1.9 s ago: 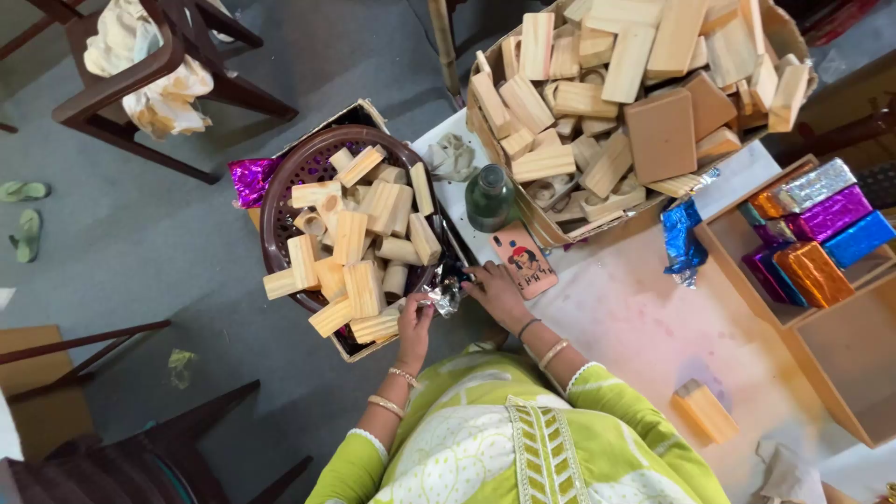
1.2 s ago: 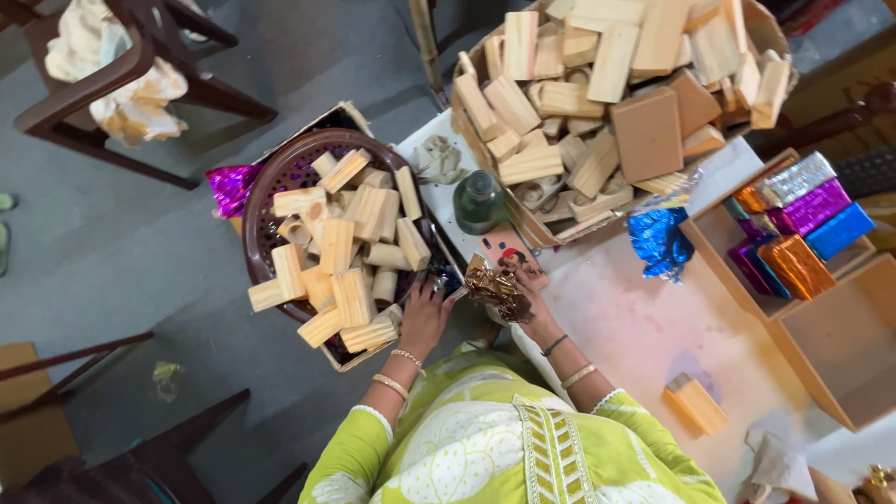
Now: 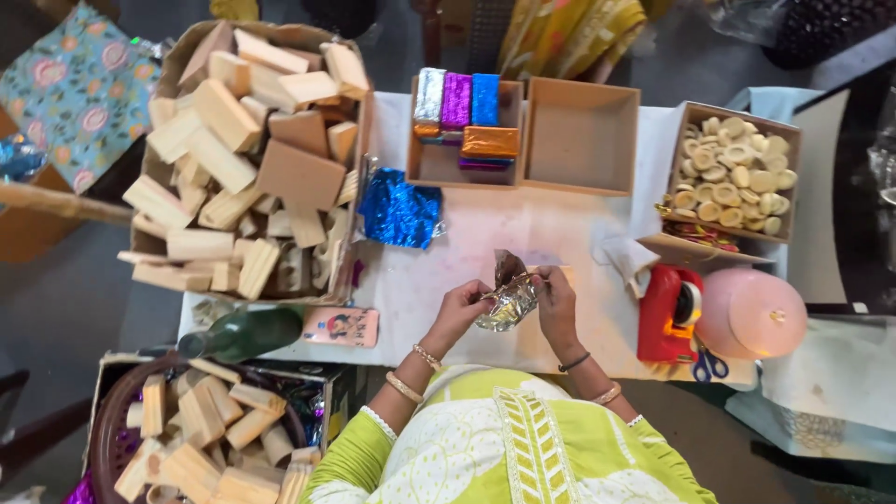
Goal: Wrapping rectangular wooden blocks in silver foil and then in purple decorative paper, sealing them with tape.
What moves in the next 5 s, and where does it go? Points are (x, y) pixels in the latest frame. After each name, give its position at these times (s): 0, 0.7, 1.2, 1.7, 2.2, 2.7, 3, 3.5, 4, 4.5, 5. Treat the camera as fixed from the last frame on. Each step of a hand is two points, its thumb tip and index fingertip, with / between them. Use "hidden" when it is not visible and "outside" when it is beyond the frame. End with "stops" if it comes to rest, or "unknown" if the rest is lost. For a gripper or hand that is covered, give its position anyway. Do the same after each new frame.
brown and silver foil sheet: (510, 295) (513, 291) (512, 294) (500, 308) (497, 306) (494, 301) (497, 304) (508, 302) (502, 305) (472, 287) (480, 286)
left hand: (491, 305)/(493, 299) (492, 288)/(482, 290) (461, 286)/(459, 289) (477, 291)/(469, 290) (457, 287)/(449, 292) (446, 286)/(445, 287) (462, 279)/(455, 257) (482, 278)/(475, 267) (470, 276)/(467, 276) (489, 312)/(492, 285) (498, 313)/(492, 274)
right hand: (533, 278)/(534, 276) (538, 284)/(539, 279) (565, 283)/(564, 276) (530, 297)/(538, 267) (547, 276)/(544, 273) (546, 264)/(545, 265) (539, 271)/(538, 268) (549, 269)/(548, 267) (548, 269)/(547, 268) (526, 245)/(528, 243) (531, 295)/(534, 291)

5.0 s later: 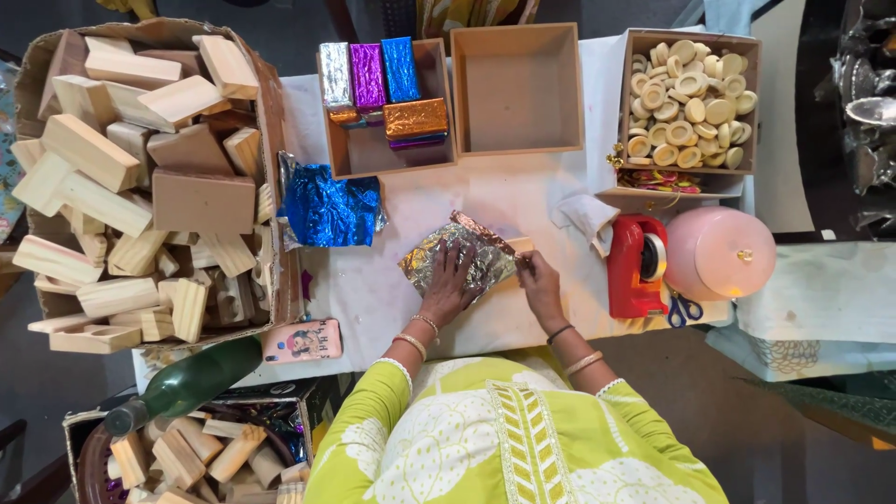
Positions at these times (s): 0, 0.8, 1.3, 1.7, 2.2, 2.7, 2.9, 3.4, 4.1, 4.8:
brown and silver foil sheet: (459, 260) (461, 257) (459, 253) (464, 257) (479, 252) (476, 229) (475, 225) (484, 242) stops
rectangular wooden block: (519, 248) (513, 258) (509, 263) (516, 275) (532, 267) (461, 237) (469, 240) (485, 240) (481, 240) (492, 236)
left hand: (483, 286)/(471, 246) (484, 290)/(476, 250) (482, 268)/(477, 238) (475, 267)/(469, 231) (490, 260)/(467, 227) (497, 280)/(490, 258) (497, 283)/(492, 259) (488, 305)/(490, 278) (483, 306)/(488, 284) (434, 286)/(458, 269)
right hand: (514, 263)/(517, 258) (524, 247)/(529, 226) (507, 284)/(511, 247) (519, 299)/(525, 256) (521, 286)/(534, 274) (464, 257)/(477, 226) (465, 263)/(477, 234) (496, 256)/(481, 226) (489, 261)/(488, 224) (531, 274)/(509, 257)

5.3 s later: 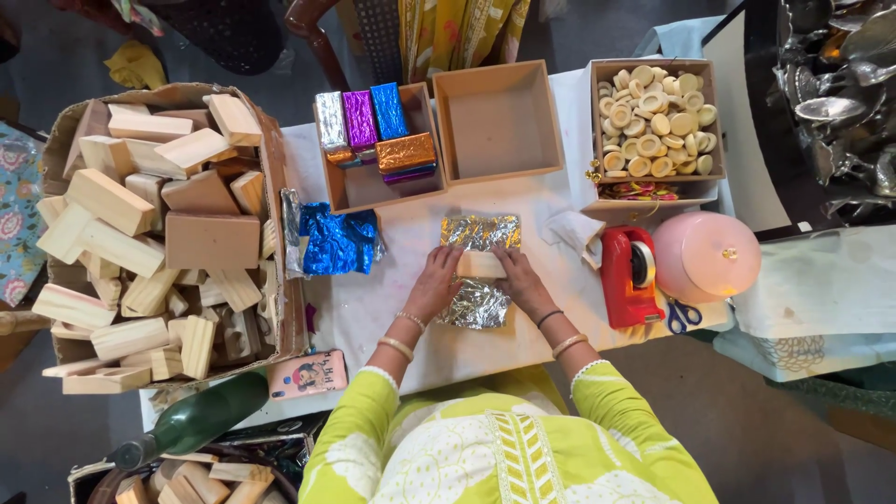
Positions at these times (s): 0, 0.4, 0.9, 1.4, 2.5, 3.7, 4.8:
left hand: (464, 281)/(463, 248) (458, 285)/(472, 251) (462, 285)/(476, 248) (467, 263)/(451, 225) (472, 280)/(470, 262) (439, 276)/(439, 258) (467, 279)/(472, 257)
right hand: (495, 286)/(490, 247) (487, 286)/(491, 251) (497, 239)/(515, 208) (505, 262)/(501, 255) (508, 292)/(498, 279) (495, 278)/(484, 262) (501, 282)/(484, 263)

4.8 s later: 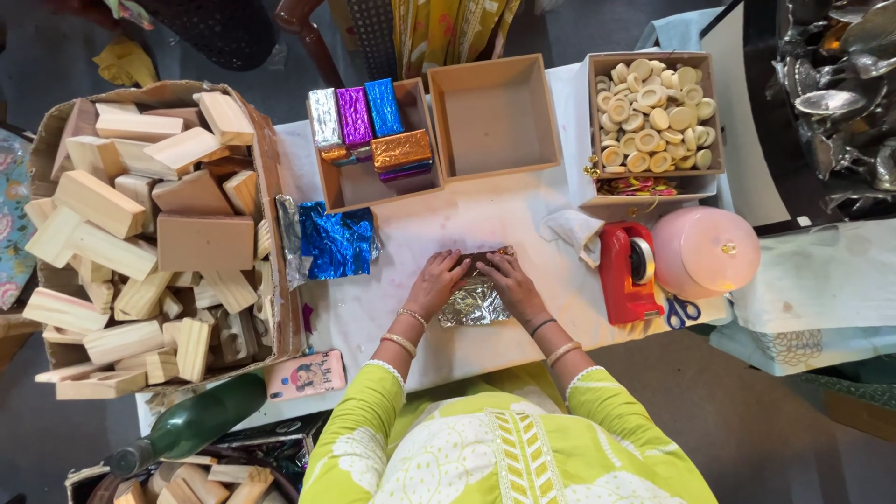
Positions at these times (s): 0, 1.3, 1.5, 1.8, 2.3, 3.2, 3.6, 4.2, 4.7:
brown and silver foil sheet: (473, 287) (467, 264) (468, 264) (466, 263) (465, 264) (470, 263) stops
left hand: (462, 281)/(466, 259) (460, 289)/(454, 271) (449, 269)/(444, 264) (440, 258)/(432, 253) (472, 274)/(471, 260) (473, 271)/(471, 258) (473, 271)/(468, 266) (476, 270)/(469, 266) (471, 265)/(471, 260)
right hand: (497, 283)/(479, 265) (487, 254)/(493, 251) (488, 255)/(494, 252) (487, 253)/(494, 252) (487, 253)/(494, 251) (501, 250)/(500, 247) (494, 272)/(494, 258) (495, 263)/(498, 263) (501, 252)/(506, 252)

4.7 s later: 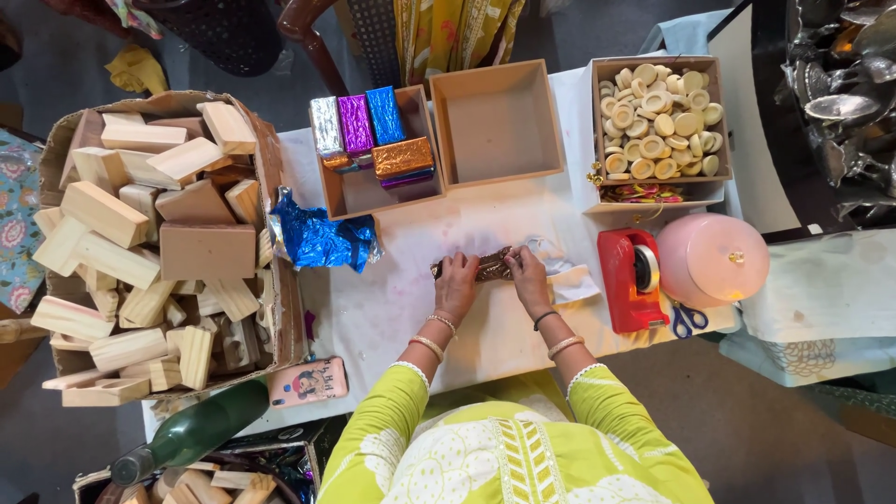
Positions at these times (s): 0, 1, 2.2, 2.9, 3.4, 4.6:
left hand: (476, 269)/(476, 264) (471, 275)/(482, 261) (457, 276)/(452, 269) (470, 278)/(461, 270) (465, 278)/(455, 273) (451, 271)/(441, 271)
right hand: (507, 256)/(511, 256) (485, 272)/(487, 264) (486, 266)/(491, 261) stops

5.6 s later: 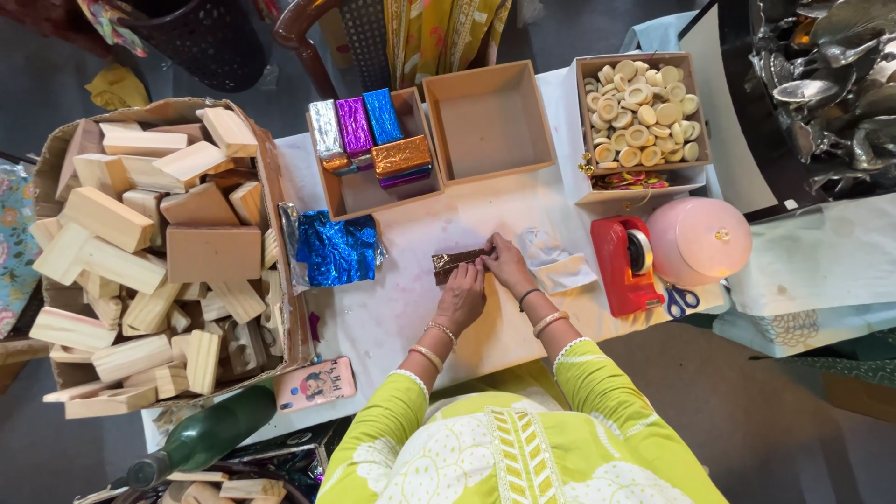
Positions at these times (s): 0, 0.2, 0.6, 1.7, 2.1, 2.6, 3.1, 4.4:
piece of clear tape: hidden hidden hidden (641, 293) (645, 306) (642, 317) hidden hidden
right hand: (482, 258)/(489, 249) (485, 256)/(493, 247) (538, 256)/(547, 250) (640, 303)/(646, 299) (642, 307)/(652, 302) (640, 311)/(642, 311) (556, 314)/(561, 313) (479, 262)/(486, 246)

